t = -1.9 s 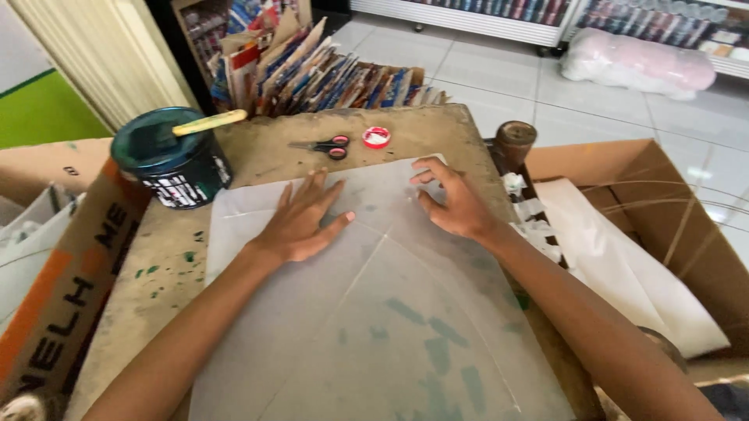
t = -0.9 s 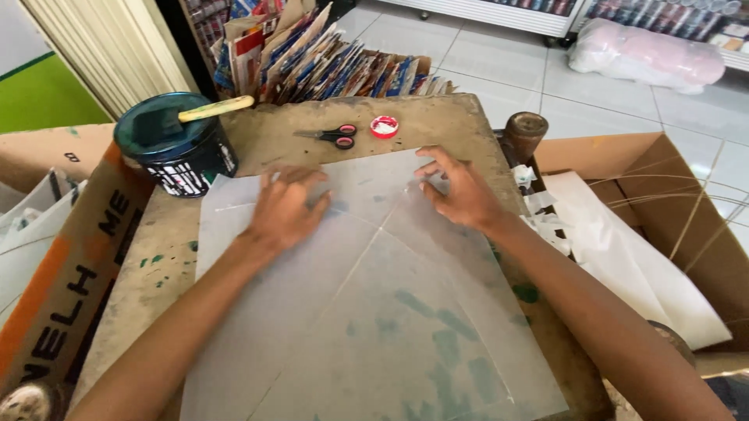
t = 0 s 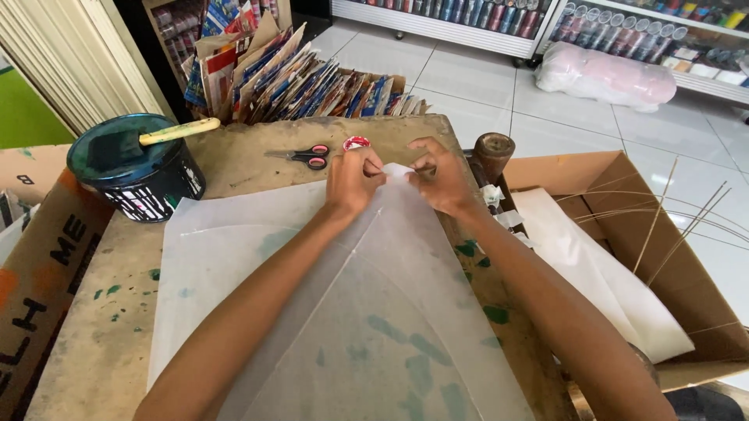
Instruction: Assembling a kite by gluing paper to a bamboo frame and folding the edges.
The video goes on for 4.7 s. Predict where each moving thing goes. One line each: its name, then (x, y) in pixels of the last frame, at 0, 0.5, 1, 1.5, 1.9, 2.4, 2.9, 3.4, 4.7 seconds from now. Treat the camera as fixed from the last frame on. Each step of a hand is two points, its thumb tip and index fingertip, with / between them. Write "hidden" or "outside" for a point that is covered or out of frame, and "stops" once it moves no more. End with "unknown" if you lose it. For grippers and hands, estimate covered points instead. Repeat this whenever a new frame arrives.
translucent white paper kite with bamboo frame: (322, 310) (323, 307) (323, 307) (323, 310) (322, 309) (321, 308) (322, 308) (316, 301) (467, 193)
left hand: (385, 181)/(381, 171) (389, 171)/(394, 152) (384, 172)/(385, 161) (383, 207)/(376, 199) (392, 208)/(378, 194) (396, 205)/(375, 198) (391, 194)/(376, 199) (400, 163)/(385, 164) unknown
right hand: (406, 176)/(407, 147) (407, 172)/(421, 142) (412, 187)/(424, 148) (408, 187)/(419, 154) (408, 184)/(421, 151) (412, 186)/(424, 151) (414, 191)/(419, 160) (406, 161)/(408, 135) (406, 44)/(402, 19)

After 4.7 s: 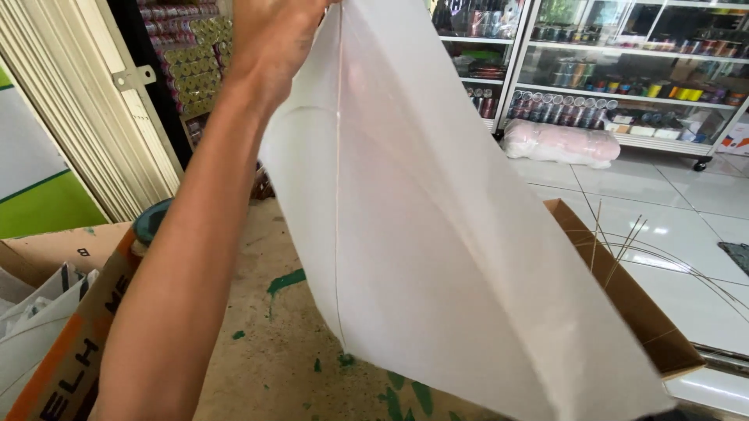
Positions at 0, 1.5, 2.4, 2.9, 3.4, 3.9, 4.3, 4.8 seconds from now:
translucent white paper kite with bamboo frame: (398, 222) (244, 226) (332, 314) (326, 328) (331, 335) (313, 348) (288, 368) (281, 375)
left hand: outside (192, 22)/(190, 22) (267, 208)/(265, 209) (279, 208)/(264, 223) (272, 254)/(255, 237) (253, 258)/(247, 239) (263, 258)/(251, 248) (254, 267)/(254, 247)
right hand: (365, 147)/(364, 133) (272, 159)/(288, 119) (311, 281)/(300, 266) (309, 299)/(300, 288) (309, 306)/(303, 293) (301, 318)/(292, 305) (285, 337)/(275, 324) (281, 344)/(270, 330)

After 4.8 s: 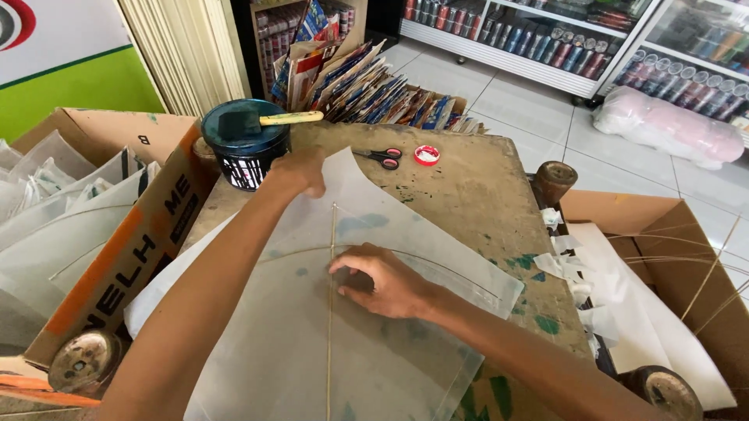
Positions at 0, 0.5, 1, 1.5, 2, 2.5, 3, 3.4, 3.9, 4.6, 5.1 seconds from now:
translucent white paper kite with bamboo frame: (328, 316) (321, 313) (317, 308) (323, 302) (326, 295) stops
left hand: (313, 195)/(313, 171) (307, 189)/(312, 183) (371, 198)/(376, 165) (447, 276)/(448, 279) (447, 283)/(451, 281) (449, 285)/(450, 285) stops
right hand: (341, 290)/(331, 272) (333, 287)/(322, 272) (418, 254)/(407, 236) (478, 283)/(468, 264) (480, 286)/(466, 268) (477, 291)/(464, 272) (475, 291)/(466, 273) (479, 290)/(469, 279) (499, 286)/(471, 291) (471, 298)/(483, 303) (496, 288)/(486, 298)

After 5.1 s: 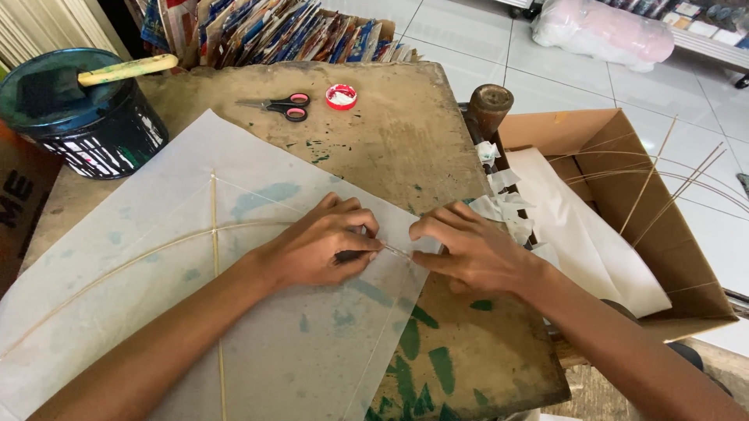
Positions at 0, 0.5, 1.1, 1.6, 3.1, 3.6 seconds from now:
left hand: (374, 252)/(377, 255) (377, 254)/(381, 253) (376, 251)/(378, 254) (376, 252)/(380, 253) (366, 246)/(378, 241) (367, 236)/(379, 226)
right hand: (428, 249)/(420, 260) (450, 257)/(416, 264) (449, 258)/(411, 262) (454, 259)/(417, 265) (440, 241)/(408, 230) (423, 228)/(415, 205)

